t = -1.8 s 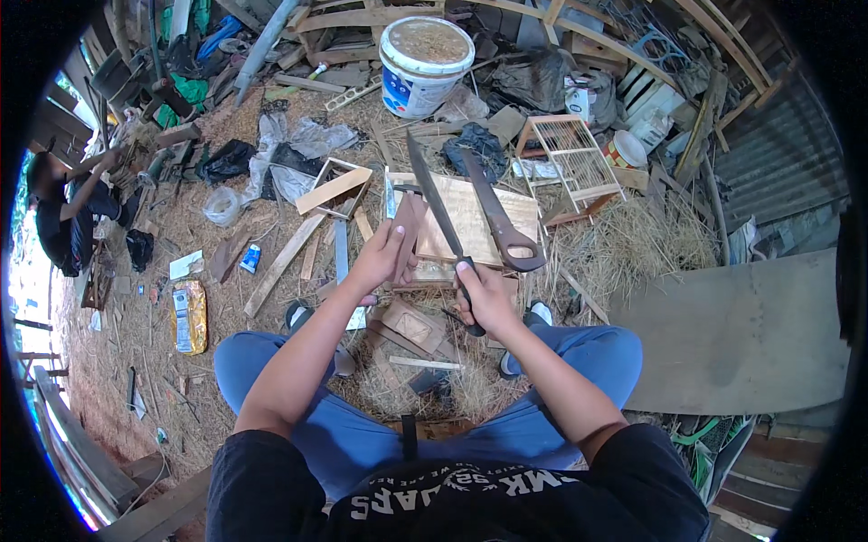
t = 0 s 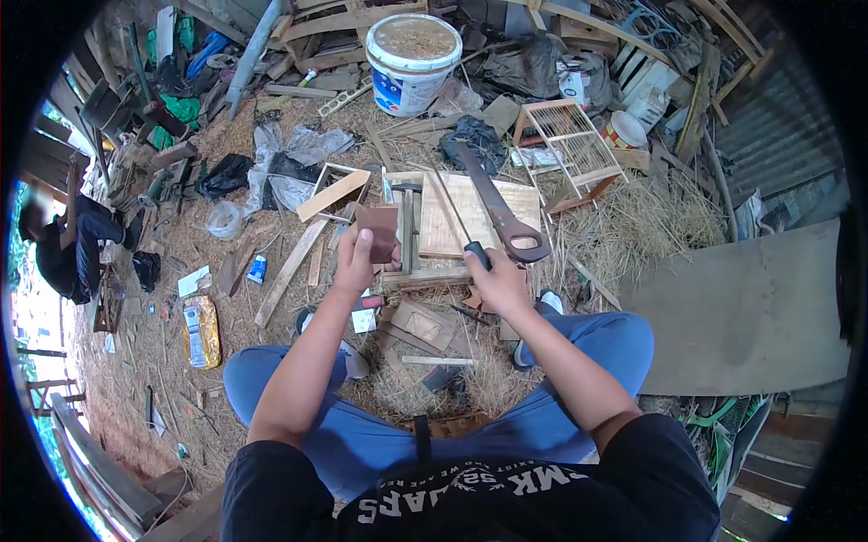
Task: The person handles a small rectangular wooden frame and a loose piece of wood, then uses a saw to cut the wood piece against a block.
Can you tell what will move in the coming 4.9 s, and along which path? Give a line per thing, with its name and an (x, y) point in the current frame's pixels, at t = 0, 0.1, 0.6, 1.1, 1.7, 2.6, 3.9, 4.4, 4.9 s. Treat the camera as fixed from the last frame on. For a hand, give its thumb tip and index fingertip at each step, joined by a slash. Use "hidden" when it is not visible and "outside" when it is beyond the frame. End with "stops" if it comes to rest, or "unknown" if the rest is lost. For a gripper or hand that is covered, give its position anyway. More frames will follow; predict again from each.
small flat brown wood piece: (378, 233) (380, 234) (369, 220) (365, 228) (400, 241) (429, 273) (294, 293) (304, 274) (386, 250)
machete with black handle: (461, 226) (454, 223) (445, 220) (436, 220) (444, 231) (431, 215) (300, 277) (289, 259) (304, 268)
hand saw with brown handle: (499, 207) (499, 207) (499, 207) (499, 207) (506, 206) (581, 243) (383, 256) (401, 225) (510, 208)
left hand: (365, 225)/(388, 228) (370, 226)/(394, 224) (359, 218)/(378, 217) (352, 227)/(373, 223) (386, 246)/(395, 236) (439, 248)/(439, 258) (302, 299)/(290, 301) (317, 280)/(299, 284) (393, 264)/(374, 245)
right hand: (467, 251)/(476, 270) (462, 256)/(477, 265) (455, 260)/(471, 257) (449, 262)/(459, 245) (514, 260)/(521, 236) (593, 252)/(589, 248) (381, 277)/(367, 269) (398, 251)/(386, 242) (522, 240)/(515, 228)

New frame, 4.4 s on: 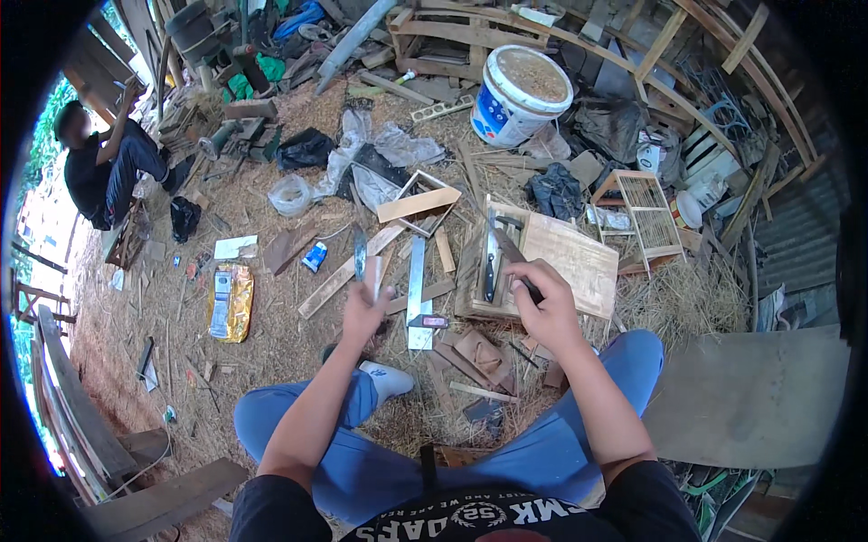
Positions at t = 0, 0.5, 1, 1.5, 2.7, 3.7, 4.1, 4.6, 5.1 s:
small flat brown wood piece: (373, 278) (478, 277) (580, 275) (571, 279) (586, 286) (586, 282) (585, 287) stops
machete with black handle: (359, 257) (371, 274) stops
hand saw with brown handle: (517, 260) (621, 272) (684, 344) (685, 337) (699, 343) (698, 368) (679, 359) (659, 341) (652, 340)
left hand: (387, 288)/(363, 287) (483, 293)/(465, 269) (571, 290)/(578, 264) (588, 270)/(583, 227) (584, 298)/(590, 265) (586, 273)/(587, 246) stops
right hand: (518, 286)/(508, 274) (625, 301)/(621, 289) (676, 358)/(677, 348) (678, 349)/(678, 340) (685, 362)/(687, 348) (685, 378)/(689, 367) (668, 383)/(673, 372) (643, 366)/(650, 357) (636, 366)/(642, 356)

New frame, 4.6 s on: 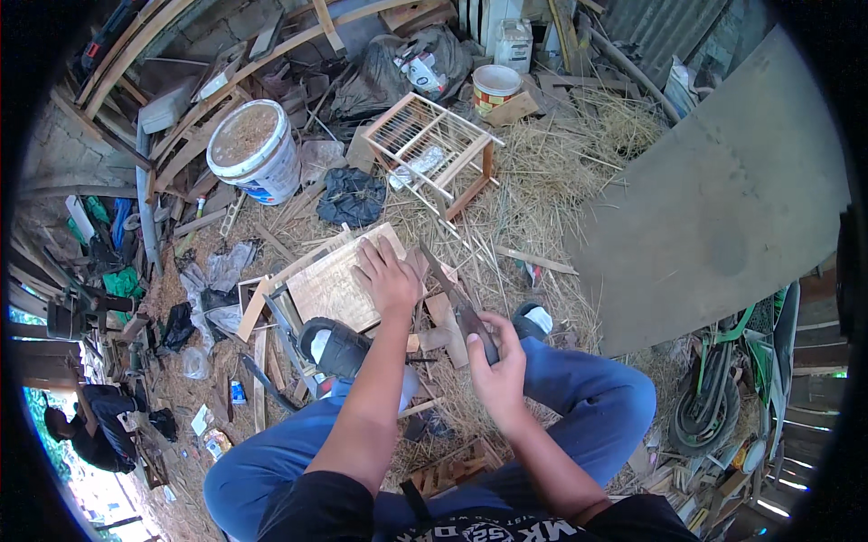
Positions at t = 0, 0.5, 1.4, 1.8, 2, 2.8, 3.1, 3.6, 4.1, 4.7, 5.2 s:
hand saw with brown handle: (461, 304) (451, 310) (449, 320) (449, 320) (448, 321) (444, 311) (443, 308) (436, 299) (436, 296) (434, 283) (431, 288)
right hand: (472, 336)/(481, 316) (463, 342)/(471, 321) (456, 356)/(464, 331) (458, 359)/(462, 333) (455, 361)/(461, 334) (455, 352)/(460, 325) (454, 344)/(458, 319) (443, 333)/(448, 307) (438, 340)/(445, 321) (445, 320)/(449, 311) (440, 330)/(445, 317)

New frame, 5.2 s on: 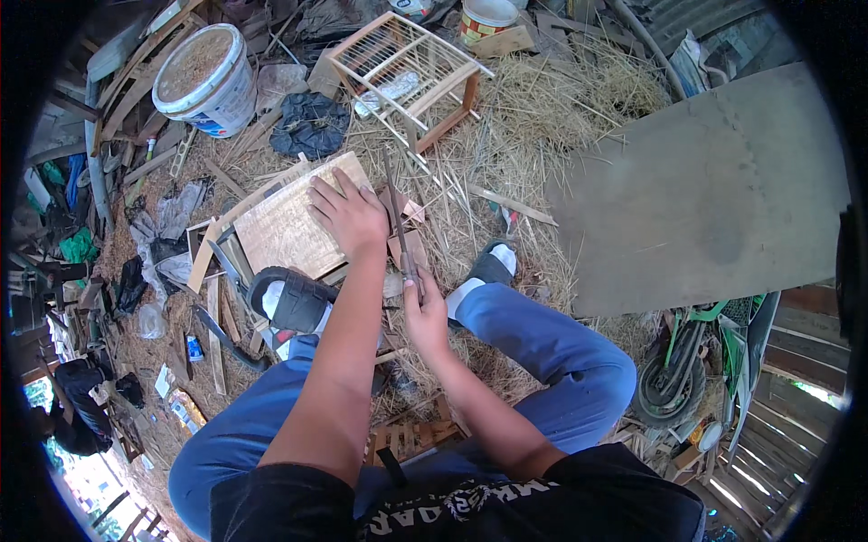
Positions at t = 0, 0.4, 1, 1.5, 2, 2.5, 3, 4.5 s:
hand saw with brown handle: (400, 230) (404, 248) (404, 246) (399, 219) (406, 251) (412, 274) (409, 259) (417, 282)
right hand: (408, 280)/(414, 264) (410, 289)/(417, 272) (410, 277)/(418, 263) (409, 263)/(415, 249) (411, 289)/(416, 275) (416, 307)/(421, 291) (415, 291)/(422, 274) (420, 307)/(425, 292)

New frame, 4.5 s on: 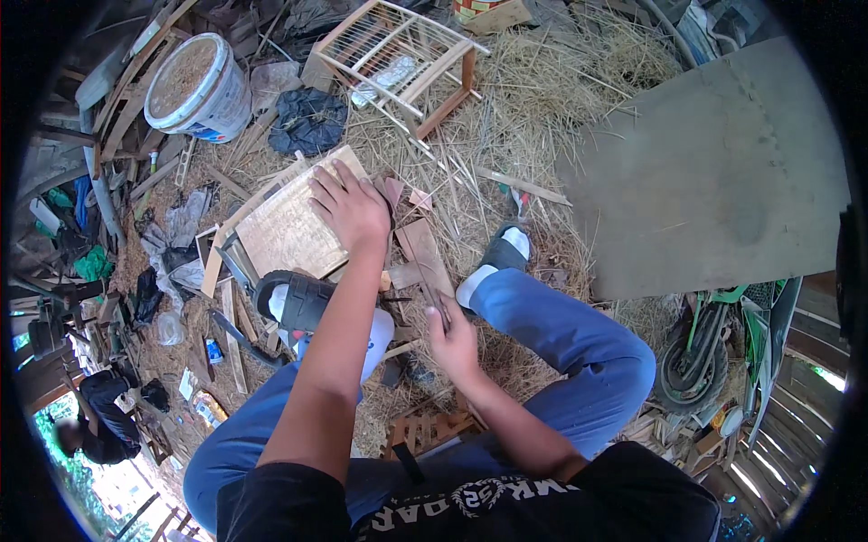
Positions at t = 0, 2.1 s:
hand saw with brown handle: (423, 275) (411, 244)
right hand: (427, 300)/(432, 284) (423, 280)/(428, 264)

